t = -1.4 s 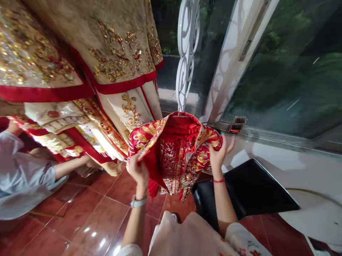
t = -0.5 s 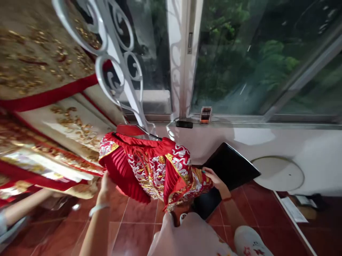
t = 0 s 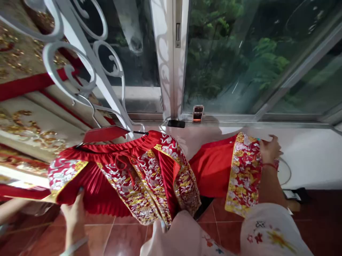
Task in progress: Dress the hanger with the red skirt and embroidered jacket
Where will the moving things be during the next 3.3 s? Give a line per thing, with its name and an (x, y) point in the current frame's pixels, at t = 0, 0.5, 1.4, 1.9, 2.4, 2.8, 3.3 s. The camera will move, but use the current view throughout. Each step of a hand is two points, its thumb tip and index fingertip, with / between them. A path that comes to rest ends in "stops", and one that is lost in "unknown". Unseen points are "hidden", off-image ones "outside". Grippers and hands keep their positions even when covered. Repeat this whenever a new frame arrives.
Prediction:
red embroidered jacket: (227, 171) (220, 176) (214, 192) (214, 192) (211, 206) outside outside
red pleated skirt: (126, 178) (125, 171) (130, 164) (107, 188) (96, 194) (100, 190) (103, 178)
left hand: (85, 187)/(78, 185) (139, 165)/(131, 162) (143, 199)/(148, 193) (141, 199)/(144, 193) (119, 167)/(114, 173) (120, 171)/(115, 176) (112, 172)/(105, 180)
right hand: (258, 142)/(264, 140) (220, 164)/(217, 163) (152, 182)/(151, 180) (129, 162)/(130, 165) (183, 182)/(185, 176) (128, 172)/(130, 174) (130, 175)/(136, 183)

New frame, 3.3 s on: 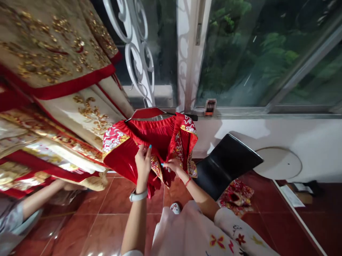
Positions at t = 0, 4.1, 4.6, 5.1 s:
red pleated skirt: (151, 149) (172, 219) (155, 186) (153, 157)
left hand: (152, 149)/(147, 155) (154, 182)/(149, 174) unknown
right hand: (160, 156)/(164, 163) (178, 169)/(176, 165) (191, 136)/(191, 123) (185, 118)/(183, 110)

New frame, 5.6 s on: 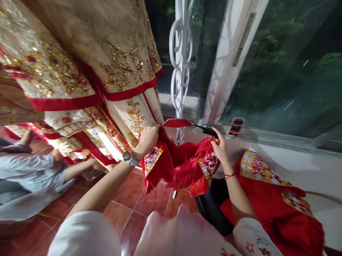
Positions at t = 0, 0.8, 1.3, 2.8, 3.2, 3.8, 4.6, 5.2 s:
red pleated skirt: (179, 165) (183, 167) (180, 161) (176, 156) (174, 156) (176, 157) (178, 156) (174, 156)
left hand: (158, 131)/(160, 129) (155, 137)/(157, 133) (155, 138)/(157, 135) (179, 178)/(179, 179) (182, 184)/(182, 183) (183, 190)/(183, 191) (179, 190)/(181, 190) unknown
right hand: (213, 142)/(212, 131) (232, 136)/(226, 137) (212, 116)/(202, 111) (182, 180)/(180, 180) (186, 177)/(182, 177) (183, 187)/(182, 189) (182, 187)/(180, 188) (178, 185)/(175, 188)

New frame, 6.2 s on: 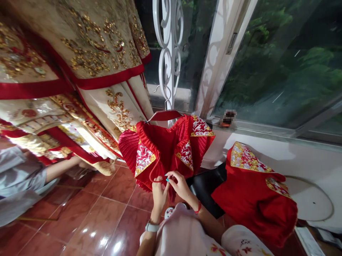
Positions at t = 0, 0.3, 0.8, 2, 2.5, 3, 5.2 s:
red pleated skirt: (165, 151) (166, 150) (169, 151) (173, 151) (170, 151) stops
left hand: (167, 181)/(164, 179) (167, 181)/(166, 179) (165, 180)/(157, 175) (169, 175)/(172, 182) (145, 165)/(149, 162) unknown
right hand: (169, 179)/(165, 177) (170, 179)/(167, 177) (168, 174)/(167, 171) (173, 150)/(171, 152) (188, 137)/(191, 134) (195, 124)/(193, 113) (195, 112)/(190, 108)

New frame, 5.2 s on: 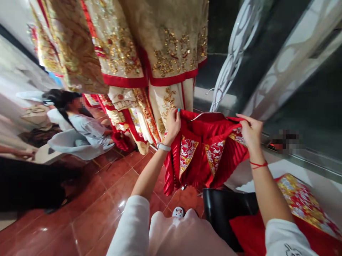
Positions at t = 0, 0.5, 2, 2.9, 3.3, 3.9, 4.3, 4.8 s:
red pleated skirt: (203, 149) (202, 152) (200, 154) (202, 159) (196, 156) (196, 156) (201, 157) (202, 156)
left hand: (180, 110)/(183, 111) (179, 132)/(177, 121) (208, 192)/(204, 201) (180, 125)/(184, 116) (178, 123)/(188, 120) (180, 115)/(186, 113) (191, 120)/(191, 120) (218, 171)/(216, 164)
right hand: (242, 121)/(236, 115) (233, 137)/(240, 123) (202, 148)/(197, 159) (202, 141)/(204, 148) (197, 138)/(198, 144) (196, 140)/(199, 147) (202, 148)/(207, 155) (211, 142)/(216, 150)

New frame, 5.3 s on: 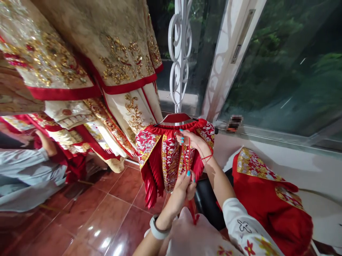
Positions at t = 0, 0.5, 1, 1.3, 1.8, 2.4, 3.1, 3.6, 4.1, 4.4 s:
left hand: (190, 173)/(190, 182) (169, 167)/(171, 177) (186, 149)/(187, 135) (185, 146)/(187, 140) (169, 131)/(172, 127) (106, 149)/(93, 145) (168, 148)/(162, 143) (173, 143)/(169, 146) unknown
right hand: (178, 133)/(179, 136) (179, 145)/(178, 146) (177, 144)/(180, 147) (183, 139)/(184, 144) (186, 141)/(181, 140) (191, 143)/(191, 139) (194, 135)/(188, 133) (193, 138)/(189, 136) (197, 142)/(192, 143) (193, 133)/(191, 134)

